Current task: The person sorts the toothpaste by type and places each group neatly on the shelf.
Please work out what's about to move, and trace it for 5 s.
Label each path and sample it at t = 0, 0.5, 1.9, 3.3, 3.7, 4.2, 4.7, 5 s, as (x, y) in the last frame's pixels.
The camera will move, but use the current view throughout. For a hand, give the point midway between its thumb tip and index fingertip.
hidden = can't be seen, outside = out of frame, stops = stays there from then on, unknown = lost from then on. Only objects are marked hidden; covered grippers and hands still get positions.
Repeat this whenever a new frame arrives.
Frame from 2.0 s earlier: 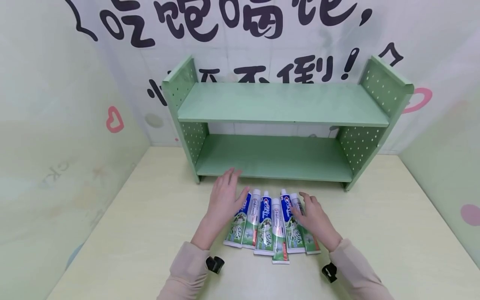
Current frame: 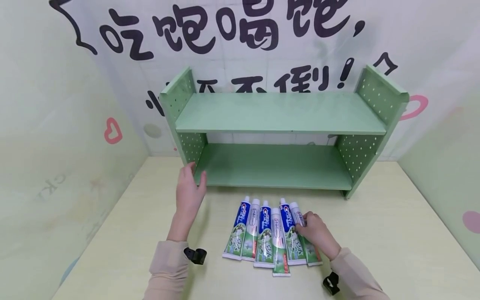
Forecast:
white and green toothpaste tube: (305, 234) (305, 235) (305, 235) (315, 212) (316, 196) (317, 186) (316, 175) (314, 170)
left hand: (193, 167) (181, 161) (178, 156) stops
right hand: (291, 224) (292, 225) (293, 229) (303, 204) (304, 191) (307, 182) (305, 173) (304, 168)

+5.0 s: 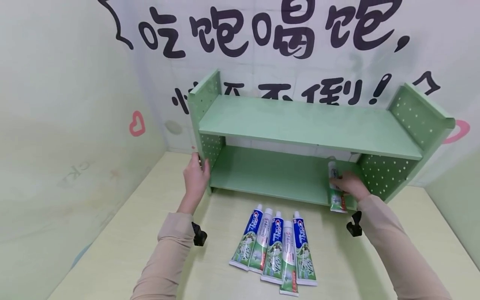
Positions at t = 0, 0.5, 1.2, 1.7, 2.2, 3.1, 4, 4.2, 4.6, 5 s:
blue and green Crest toothpaste tube: (302, 249) (302, 249) (302, 249) (302, 249) (302, 249) (302, 249) (305, 245) (305, 245) (306, 246) (313, 240)
right hand: (325, 181) (326, 177) (325, 174) (328, 173) (322, 181) (304, 213) (293, 233) (293, 235) (294, 235) (302, 228)

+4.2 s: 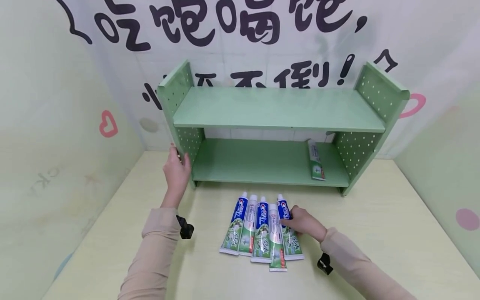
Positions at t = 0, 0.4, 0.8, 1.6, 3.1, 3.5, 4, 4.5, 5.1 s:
blue and green Crest toothpaste tube: (288, 228) (289, 228) (294, 222) (311, 201) (333, 169) (339, 144) (341, 128) (338, 114) (336, 101)
right hand: (277, 220) (278, 220) (284, 213) (300, 190) (320, 156) (327, 132) (328, 118) (325, 108) (323, 99)

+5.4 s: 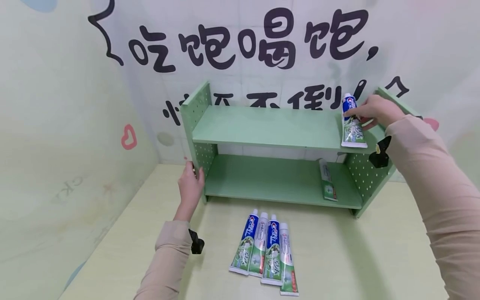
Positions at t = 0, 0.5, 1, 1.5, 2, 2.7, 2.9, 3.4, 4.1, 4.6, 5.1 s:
right hand: (340, 117) (340, 119) (338, 122) (338, 118) (334, 118) (329, 132) (326, 142) (318, 169) (291, 197) (282, 212) (279, 221)

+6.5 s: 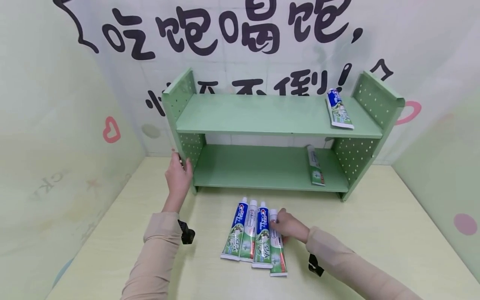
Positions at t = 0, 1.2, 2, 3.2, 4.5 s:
white and green toothpaste tube: (277, 242) (282, 233) (278, 213) (274, 185) (272, 169)
right hand: (267, 218) (269, 213) (265, 194) (263, 170) (263, 156)

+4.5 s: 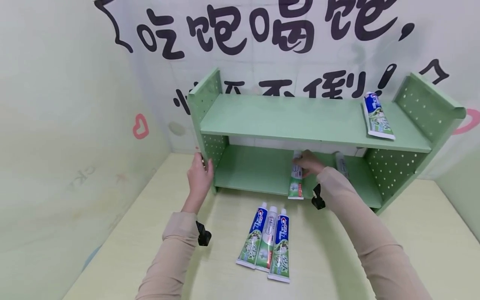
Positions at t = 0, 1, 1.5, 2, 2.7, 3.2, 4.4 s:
right hand: (287, 160) (286, 159) (288, 160) (287, 164) (292, 168) (288, 180) (276, 226)

